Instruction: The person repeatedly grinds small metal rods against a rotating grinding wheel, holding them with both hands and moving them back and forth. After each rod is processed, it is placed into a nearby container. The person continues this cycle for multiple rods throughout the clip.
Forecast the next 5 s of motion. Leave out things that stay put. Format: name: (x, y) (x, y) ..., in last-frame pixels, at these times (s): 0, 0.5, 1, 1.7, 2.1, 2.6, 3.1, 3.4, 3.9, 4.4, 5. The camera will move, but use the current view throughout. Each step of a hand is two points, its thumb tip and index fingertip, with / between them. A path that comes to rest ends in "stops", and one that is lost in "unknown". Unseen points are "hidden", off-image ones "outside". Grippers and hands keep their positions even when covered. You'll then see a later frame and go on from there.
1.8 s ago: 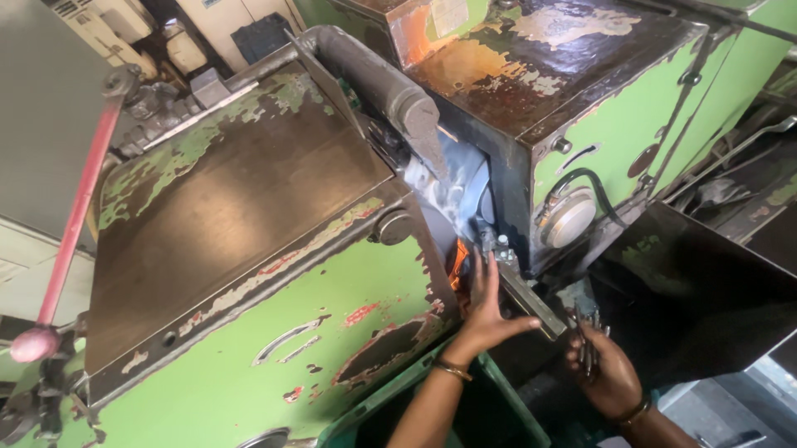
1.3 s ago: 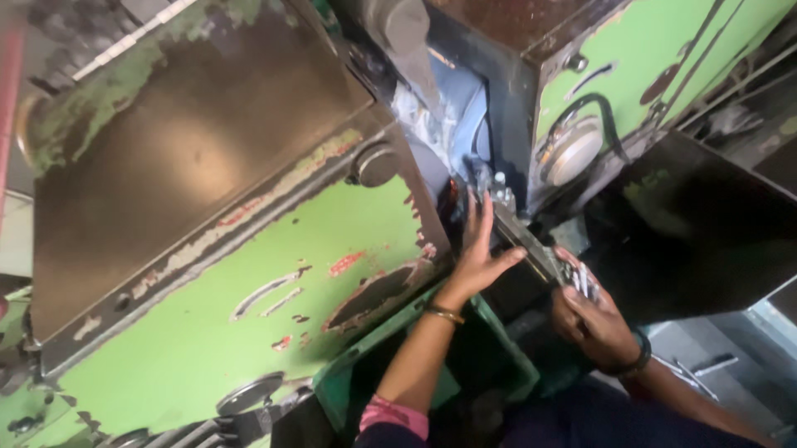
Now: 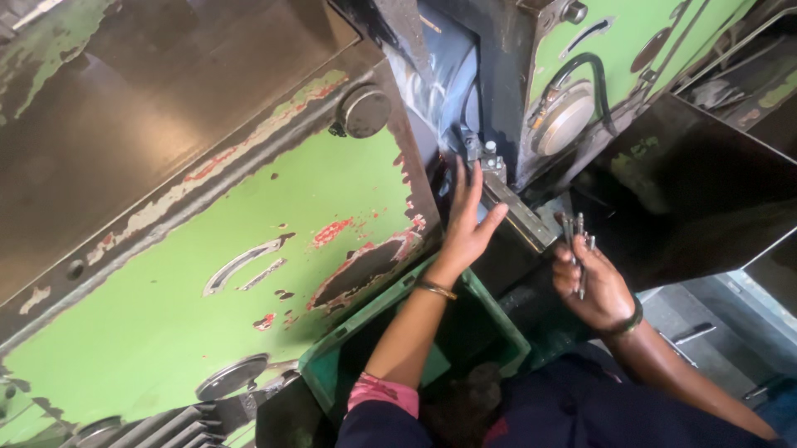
bunch of small metal rods: (579, 253) (566, 261) (576, 249) (568, 248) (563, 252) (572, 251) (575, 249) (570, 243) (565, 255) (573, 251) (577, 254)
left hand: (505, 208)/(475, 161) (523, 238)/(472, 163) (525, 246)/(468, 162) (505, 210)/(473, 159) (522, 238)/(471, 160) (524, 245)/(472, 162) (513, 221)/(473, 159) (505, 212)/(473, 159) (527, 243)/(472, 160) (510, 214)/(471, 159) (517, 224)/(476, 161)
right hand: (582, 240)/(563, 225) (562, 245)/(548, 248) (579, 235)/(572, 218) (569, 253)/(545, 224) (561, 245)/(536, 230) (570, 239)/(558, 218) (579, 232)/(557, 219) (571, 255)/(550, 219) (559, 251)/(539, 224) (571, 246)/(566, 225) (588, 232)/(564, 232)

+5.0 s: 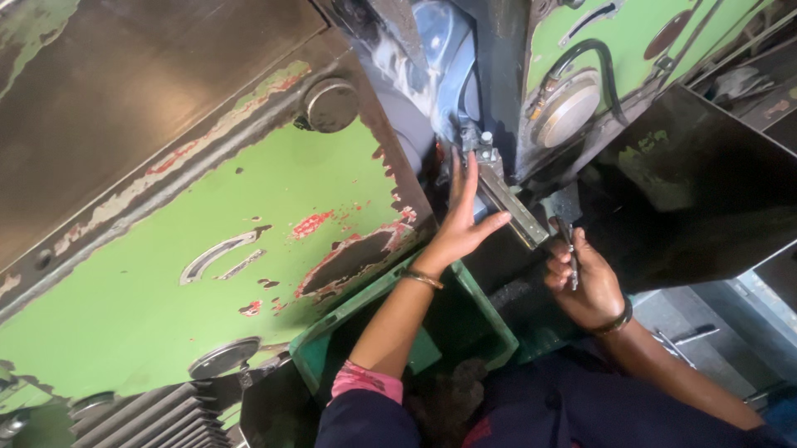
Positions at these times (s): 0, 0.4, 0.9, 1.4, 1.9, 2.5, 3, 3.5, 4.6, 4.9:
bunch of small metal rods: (569, 253) (553, 252) (556, 255) (571, 245) (566, 242) (552, 258) (556, 257) (564, 243) (531, 248) hidden
left hand: (509, 219)/(469, 153) (496, 204)/(465, 151) (515, 227)/(466, 151) (519, 244)/(463, 154) (506, 216)/(465, 152) (511, 222)/(464, 152) (501, 207)/(467, 154) (520, 242)/(463, 153) (510, 216)/(465, 149) (506, 212)/(466, 152)
right hand: (582, 231)/(558, 230) (558, 259)/(538, 217) (557, 240)/(534, 225) (572, 240)/(567, 221) (578, 231)/(556, 218) (552, 253)/(537, 215) (562, 237)/(539, 220) (568, 239)/(561, 215) (552, 249)/(551, 249) (558, 243)/(552, 247)

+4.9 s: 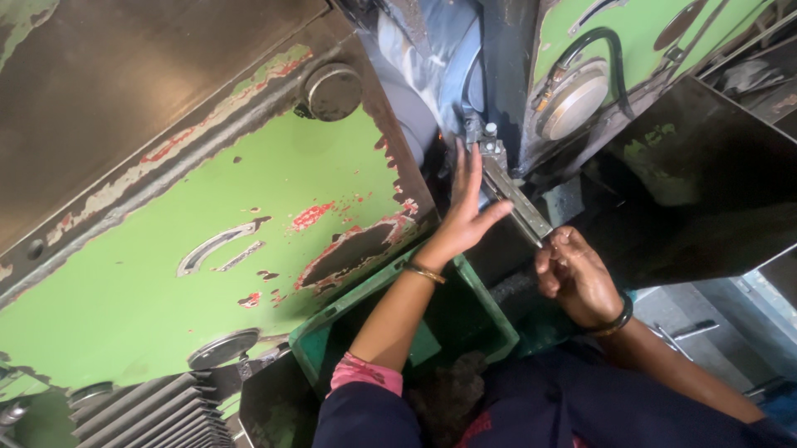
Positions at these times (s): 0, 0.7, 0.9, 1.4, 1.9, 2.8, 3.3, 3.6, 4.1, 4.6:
second bunch of small metal rods: (675, 336) (675, 336) (675, 336) (675, 336) (675, 336) (675, 336) (670, 330) (671, 327) (682, 324) (738, 331)
left hand: (511, 207)/(472, 144) (515, 217)/(471, 143) (508, 206)/(471, 144) (498, 194)/(475, 146) (485, 198)/(467, 155) (467, 198)/(444, 152) (479, 200)/(458, 151) (476, 198)/(458, 150) (478, 192)/(458, 145) (471, 194)/(449, 150)
right hand: (563, 240)/(557, 243) (562, 240)/(554, 244) (564, 240)/(555, 243) (562, 239)/(555, 245) (667, 315)/(649, 313) (653, 338)/(659, 321) (635, 316)/(630, 302) (629, 323)/(637, 309) (638, 347)/(638, 338) (658, 341)/(670, 340)

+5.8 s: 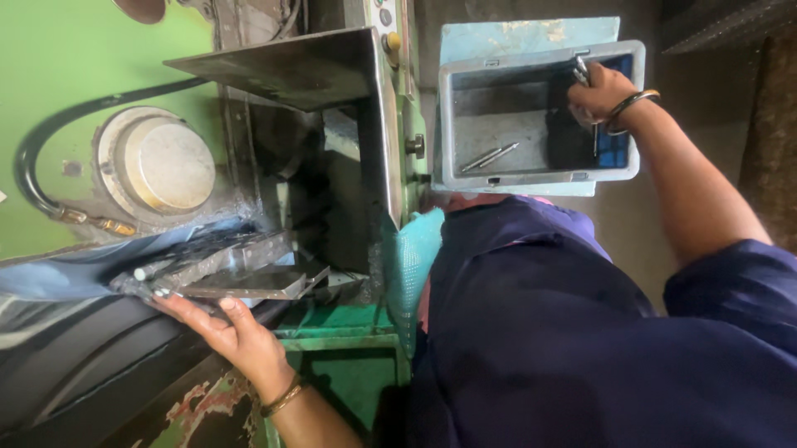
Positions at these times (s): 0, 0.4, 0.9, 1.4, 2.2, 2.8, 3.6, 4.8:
second bunch of small metal rods: (584, 85) (583, 126) (565, 137) (501, 148) (506, 136) (405, 271) (312, 271) (314, 259)
left hand: (229, 295)/(163, 294) (232, 295)/(165, 292) (230, 295)/(164, 294) (232, 292)/(170, 289) (230, 291)/(161, 290) (237, 288)/(171, 280) (293, 286)/(164, 284) (233, 289)/(164, 286)
right hand: (571, 92)/(582, 94) (589, 129)/(589, 119) (576, 151)/(584, 149) (516, 155)/(513, 139) (509, 150)/(510, 132) (430, 303)/(423, 299) (312, 285)/(321, 279) (310, 269)/(329, 271)

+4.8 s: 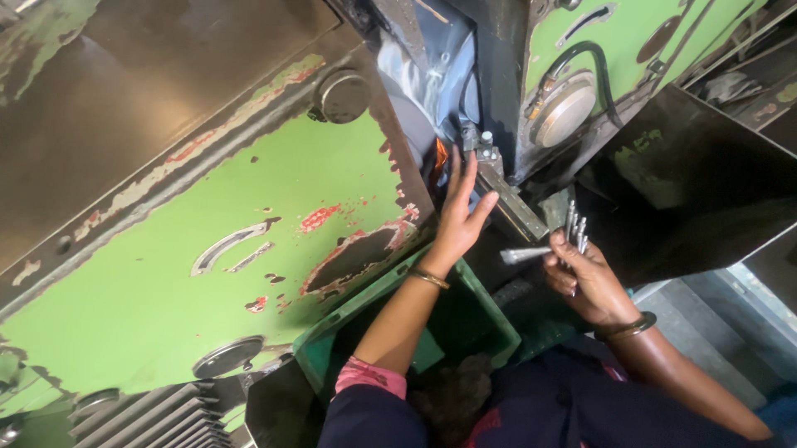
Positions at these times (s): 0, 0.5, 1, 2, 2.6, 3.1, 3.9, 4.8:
second bunch of small metal rods: (573, 236) (571, 239) (574, 248) (565, 247) (564, 250) (571, 250) (570, 239) (568, 241)
left hand: (496, 197)/(471, 153) (506, 205)/(472, 152) (523, 234)/(470, 151) (497, 196)/(472, 152) (515, 221)/(470, 153) (523, 237)/(469, 154) (500, 197)/(474, 151) (524, 238)/(469, 152)
right hand: (556, 238)/(554, 252) (563, 238)/(553, 249) (569, 232)/(547, 220) (554, 257)/(541, 217) (557, 240)/(537, 223) (564, 238)/(557, 212) (557, 241)/(552, 255) (560, 238)/(546, 228)

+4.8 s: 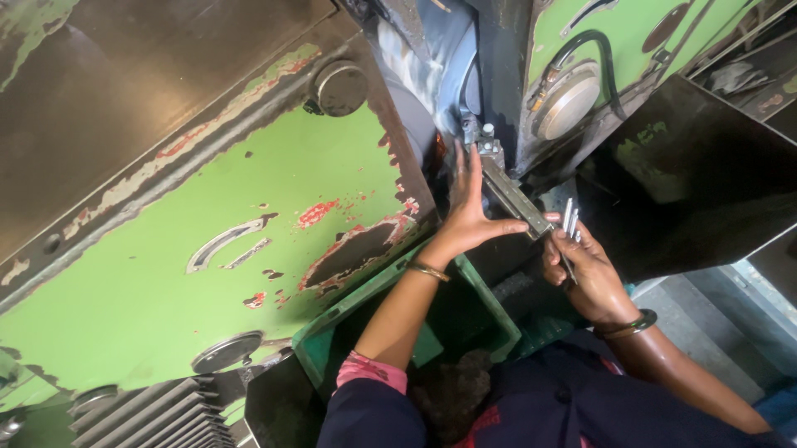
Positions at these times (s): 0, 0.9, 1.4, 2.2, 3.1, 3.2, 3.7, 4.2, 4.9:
second bunch of small metal rods: (569, 234) (568, 234) (572, 230) (558, 243) (571, 236) (575, 226) (579, 234) (569, 220) (549, 248)
left hand: (524, 231)/(468, 143) (507, 198)/(472, 141) (495, 190)/(469, 145) (508, 206)/(470, 144) (509, 204)/(471, 143) (501, 194)/(471, 143) (520, 229)/(468, 143) (505, 202)/(470, 144) (513, 218)/(465, 144)
right hand: (561, 232)/(547, 221) (553, 241)/(550, 245) (577, 222)/(553, 222) (559, 231)/(542, 212) (565, 234)/(557, 229) (570, 235)/(561, 217) (585, 223)/(580, 200) (581, 221)/(561, 198) (558, 233)/(538, 212)

